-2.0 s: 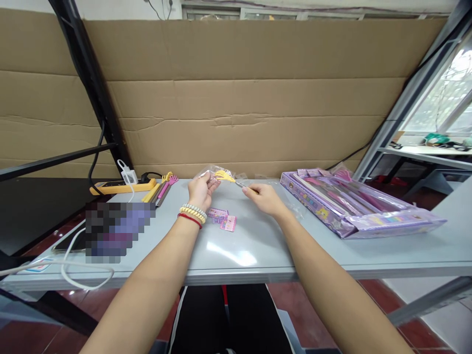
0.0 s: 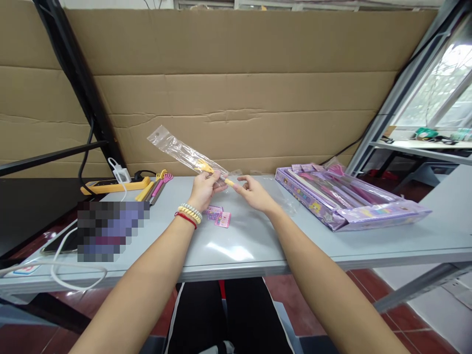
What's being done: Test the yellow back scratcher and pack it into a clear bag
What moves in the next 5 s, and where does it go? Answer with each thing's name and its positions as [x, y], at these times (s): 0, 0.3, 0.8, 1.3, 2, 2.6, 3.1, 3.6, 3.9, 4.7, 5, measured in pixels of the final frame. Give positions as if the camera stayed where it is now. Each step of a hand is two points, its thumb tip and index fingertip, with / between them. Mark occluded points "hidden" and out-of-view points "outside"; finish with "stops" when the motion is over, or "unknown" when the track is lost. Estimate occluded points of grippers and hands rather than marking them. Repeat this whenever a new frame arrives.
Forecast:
yellow back scratcher: [223, 179] [221, 178] [213, 179] [220, 179] [219, 178] [227, 178] [214, 175] [219, 170] [224, 169] [215, 166] [217, 166]
clear plastic bag: [188, 155] [192, 153] [199, 172] [216, 175] [217, 173] [226, 174] [213, 172] [216, 164] [222, 162] [210, 158] [214, 159]
left hand: [221, 169]/[220, 173] [225, 174]/[225, 178] [213, 173]/[214, 177] [231, 185]/[230, 188] [230, 189]/[229, 187] [235, 191]/[233, 191] [227, 187]/[225, 184] [232, 178]/[230, 182] [240, 189]/[233, 184] [232, 182]/[227, 177] [231, 183]/[229, 176]
right hand: [232, 185]/[235, 181] [230, 189]/[232, 183] [233, 202]/[227, 185] [227, 202]/[229, 179] [228, 206]/[230, 180] [228, 205]/[229, 180] [224, 201]/[224, 196] [231, 191]/[235, 192] [231, 189]/[238, 192] [231, 198]/[237, 186] [232, 192]/[237, 186]

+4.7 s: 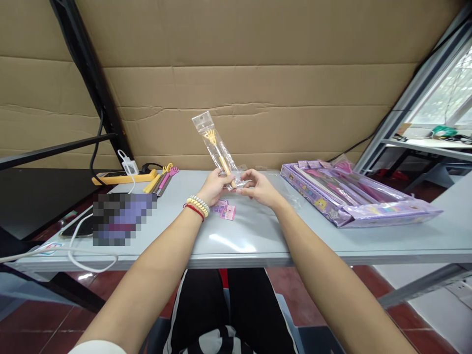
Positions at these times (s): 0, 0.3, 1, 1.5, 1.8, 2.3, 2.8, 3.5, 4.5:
yellow back scratcher: [222, 159] [224, 160] [240, 160] [252, 158] [261, 163] [266, 163] [268, 164] [267, 163] [251, 169]
clear plastic bag: [218, 151] [221, 153] [239, 153] [254, 150] [270, 152] [276, 153] [279, 156] [276, 154] [254, 159]
left hand: [238, 176]/[234, 171] [238, 176]/[235, 170] [248, 177]/[249, 177] [245, 192]/[243, 185] [239, 190]/[240, 187] [248, 186]/[241, 182] [243, 177]/[238, 175] [249, 182]/[244, 184] [247, 198]/[243, 187]
right hand: [237, 191]/[243, 180] [239, 186]/[244, 180] [240, 180]/[245, 182] [246, 179]/[252, 174] [245, 184]/[248, 170] [244, 175]/[249, 171] [247, 175]/[254, 172] [244, 180]/[253, 171] [236, 192]/[241, 182]

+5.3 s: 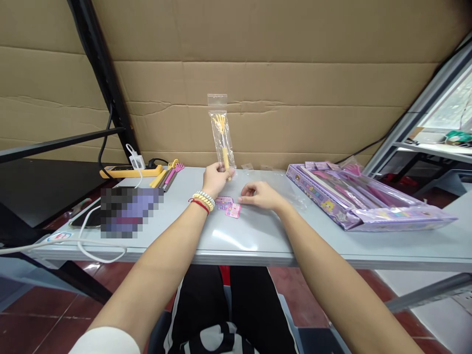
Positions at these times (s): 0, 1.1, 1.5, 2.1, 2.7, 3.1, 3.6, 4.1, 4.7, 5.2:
yellow back scratcher: [224, 149] [242, 155] [250, 166] [255, 175] [246, 172] [242, 169] [231, 162] [238, 164] [238, 165] [240, 167]
clear plastic bag: [223, 138] [245, 143] [259, 157] [263, 171] [258, 166] [255, 164] [243, 161] [248, 161] [245, 163] [247, 166]
pink label card: [234, 210] [248, 187] [280, 159] [298, 154] [302, 159] [300, 162] [288, 162] [293, 160] [285, 163] [281, 166]
left hand: [236, 170]/[230, 169] [238, 181]/[237, 178] [235, 186]/[238, 188] [233, 188]/[239, 189] [226, 185]/[232, 184] [223, 181]/[221, 172] [212, 161]/[206, 158] [218, 164]/[213, 162] stops
right hand: [237, 202]/[242, 199] [247, 191]/[246, 181] [279, 161]/[281, 167] [296, 161]/[297, 165] [301, 160]/[303, 155] [299, 161]/[296, 156] [288, 159]/[289, 162] [292, 159]/[301, 162] [287, 159]/[284, 161] [282, 162]/[283, 164]

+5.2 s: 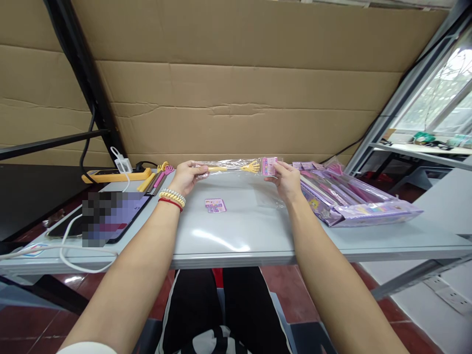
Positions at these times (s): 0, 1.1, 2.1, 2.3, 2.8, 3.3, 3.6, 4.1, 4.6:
yellow back scratcher: [229, 169] [239, 178] [238, 169] [233, 169] [221, 164] [228, 168] [223, 166] [222, 166] [270, 163]
clear plastic bag: [236, 167] [242, 177] [238, 164] [231, 165] [218, 161] [227, 164] [221, 162] [218, 160] [266, 157]
pink label card: [269, 167] [276, 168] [242, 133] [228, 132] [209, 135] [224, 139] [208, 135] [198, 136] [248, 130]
empty clear plastic bags: [268, 193] [268, 193] hidden hidden [262, 187] [232, 202] [229, 205] [229, 205] [231, 197]
left hand: [211, 168]/[203, 166] [220, 186]/[215, 181] [244, 187]/[238, 186] [244, 187]/[237, 186] [231, 177]/[230, 177] [237, 182]/[233, 181] [238, 183]/[232, 181] [239, 180]/[234, 181] [252, 200]/[242, 194]
right hand: [270, 163]/[271, 164] [270, 163]/[271, 168] [236, 192]/[241, 188] [237, 191]/[240, 188] [253, 182]/[260, 177] [239, 177]/[236, 182] [229, 189]/[234, 180] [228, 193]/[239, 190] [282, 179]/[283, 182]

